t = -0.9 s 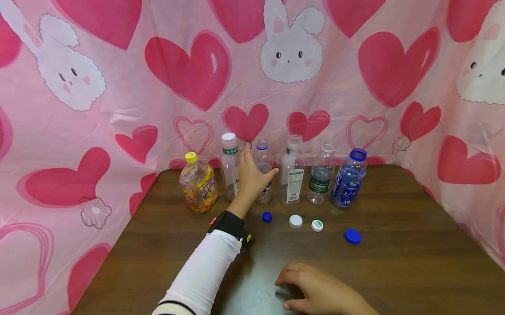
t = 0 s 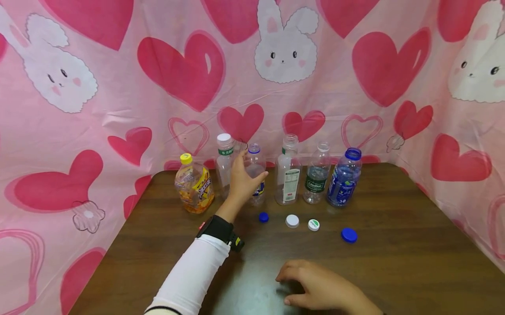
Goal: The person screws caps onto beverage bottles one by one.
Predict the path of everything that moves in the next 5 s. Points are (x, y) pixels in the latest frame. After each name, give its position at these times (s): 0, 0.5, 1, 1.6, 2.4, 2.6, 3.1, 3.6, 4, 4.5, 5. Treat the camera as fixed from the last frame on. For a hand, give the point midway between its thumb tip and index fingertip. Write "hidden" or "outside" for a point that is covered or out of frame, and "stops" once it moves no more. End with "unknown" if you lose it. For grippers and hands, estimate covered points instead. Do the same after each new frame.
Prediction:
Pepsi bottle with blue and yellow label: (256, 176) (252, 228) (266, 274) (264, 279) (263, 278) (264, 278) (266, 279) (271, 282) (271, 282) (273, 280) (269, 275)
small blue cap: (264, 218) (264, 218) (264, 218) (260, 220) (261, 221) (261, 220) (268, 216) (284, 251) (286, 256) (287, 252) (285, 237)
left hand: (253, 161) (250, 206) (267, 258) (265, 274) (264, 272) (264, 272) (270, 270) (276, 272) (275, 273) (277, 271) (276, 259)
right hand: (277, 296) (275, 239) (255, 224) (256, 226) (258, 224) (257, 223) (262, 224) (274, 256) (277, 260) (279, 259) (275, 247)

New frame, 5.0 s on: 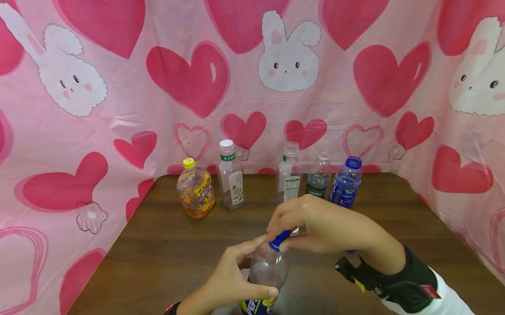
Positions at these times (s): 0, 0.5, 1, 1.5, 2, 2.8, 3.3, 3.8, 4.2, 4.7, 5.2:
small blue cap: (280, 238) (279, 231) (279, 226) (280, 223) (282, 227) (282, 226) (284, 231) stops
left hand: (274, 263) (272, 257) (274, 253) (275, 251) (275, 255) (277, 253) (277, 256) (278, 258) stops
right hand: (272, 251) (269, 240) (275, 234) (271, 232) (273, 229) (278, 225) (280, 236) stops

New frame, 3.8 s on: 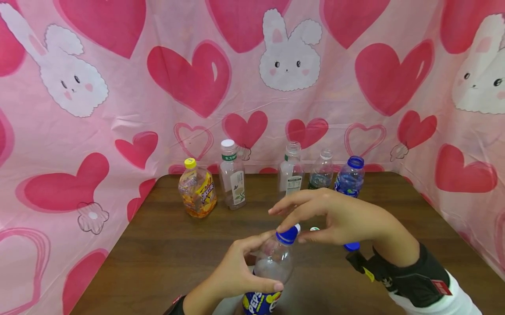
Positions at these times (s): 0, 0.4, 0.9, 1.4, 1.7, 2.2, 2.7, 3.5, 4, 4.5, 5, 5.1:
Pepsi bottle with blue and yellow label: (269, 277) (271, 276) (271, 276) (271, 278) (271, 278) (270, 276) (264, 253) (263, 258) (266, 242) (266, 239) (251, 204) (250, 194)
small blue cap: (287, 234) (289, 234) (288, 235) (288, 235) (289, 237) (288, 235) (280, 216) (282, 213) (284, 209) (284, 207) (254, 171) (251, 161)
left hand: (280, 259) (282, 260) (281, 261) (281, 261) (281, 261) (281, 259) (277, 237) (279, 235) (277, 232) (277, 229) (254, 188) (251, 177)
right hand: (288, 241) (282, 238) (286, 241) (284, 240) (286, 243) (284, 241) (274, 219) (274, 218) (274, 215) (274, 211) (278, 213) (278, 219)

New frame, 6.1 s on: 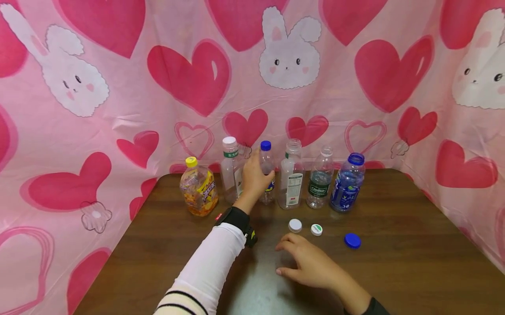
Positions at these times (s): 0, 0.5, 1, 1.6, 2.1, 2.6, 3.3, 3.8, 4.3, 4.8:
clear square bottle with white label: (291, 175) (291, 175) (291, 175) (291, 175) (293, 177) (278, 189) (280, 274) (281, 278) (276, 278) (277, 283)
plain white cap: (295, 225) (295, 225) (295, 225) (295, 225) (295, 225) (295, 225) (295, 225) (292, 224) (289, 222) (295, 240)
left hand: (263, 158) (261, 159) (274, 155) (291, 162) (294, 168) (280, 181) (279, 272) stops
right hand: (274, 263) (273, 264) (273, 264) (271, 268) (271, 269) (297, 245) (286, 228) (287, 232) (285, 227) (305, 244)

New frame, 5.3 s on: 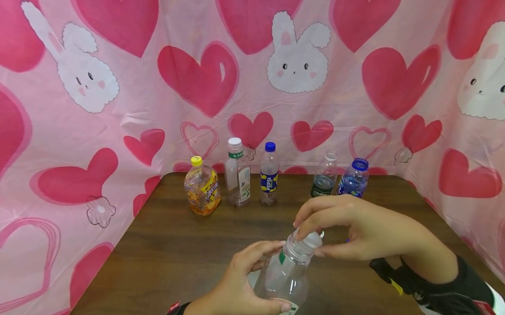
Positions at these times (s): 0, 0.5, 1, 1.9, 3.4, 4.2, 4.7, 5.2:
clear square bottle with white label: (286, 280) (287, 280) (283, 273) (284, 275) (284, 266) (283, 202) (299, 181) (302, 175)
plain white cap: (309, 240) (309, 240) (308, 231) (308, 233) (304, 220) (285, 162) (305, 152) (307, 146)
left hand: (283, 276) (289, 274) (290, 263) (291, 263) (290, 249) (284, 188) (301, 170) (301, 163)
right hand: (305, 252) (305, 253) (296, 237) (301, 239) (296, 226) (307, 236) (297, 265) (294, 268)

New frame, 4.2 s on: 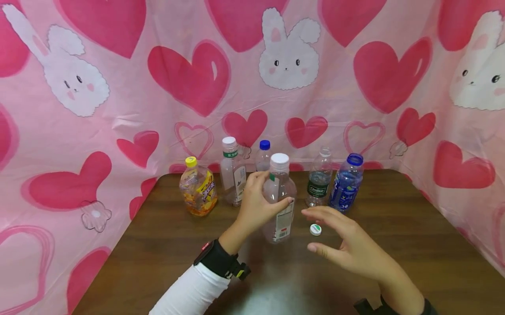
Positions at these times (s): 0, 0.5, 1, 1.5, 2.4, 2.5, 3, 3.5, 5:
clear square bottle with white label: (279, 200) (294, 178) (298, 172) (296, 171) (291, 171) stops
plain white cap: (279, 160) (299, 149) (301, 143) (296, 140) stops
clear water bottle with dark green label: (319, 179) (319, 179) (319, 179) (319, 179) (319, 179) (319, 179) (324, 175) (321, 182) (267, 294)
left hand: (279, 186) (296, 167) (296, 160) (288, 159) (324, 160) (323, 161) (324, 167) (325, 170) (268, 287)
right hand: (303, 233) (293, 263) (291, 266) (292, 269) (294, 272) (293, 272) (294, 272) (298, 268) (308, 245)

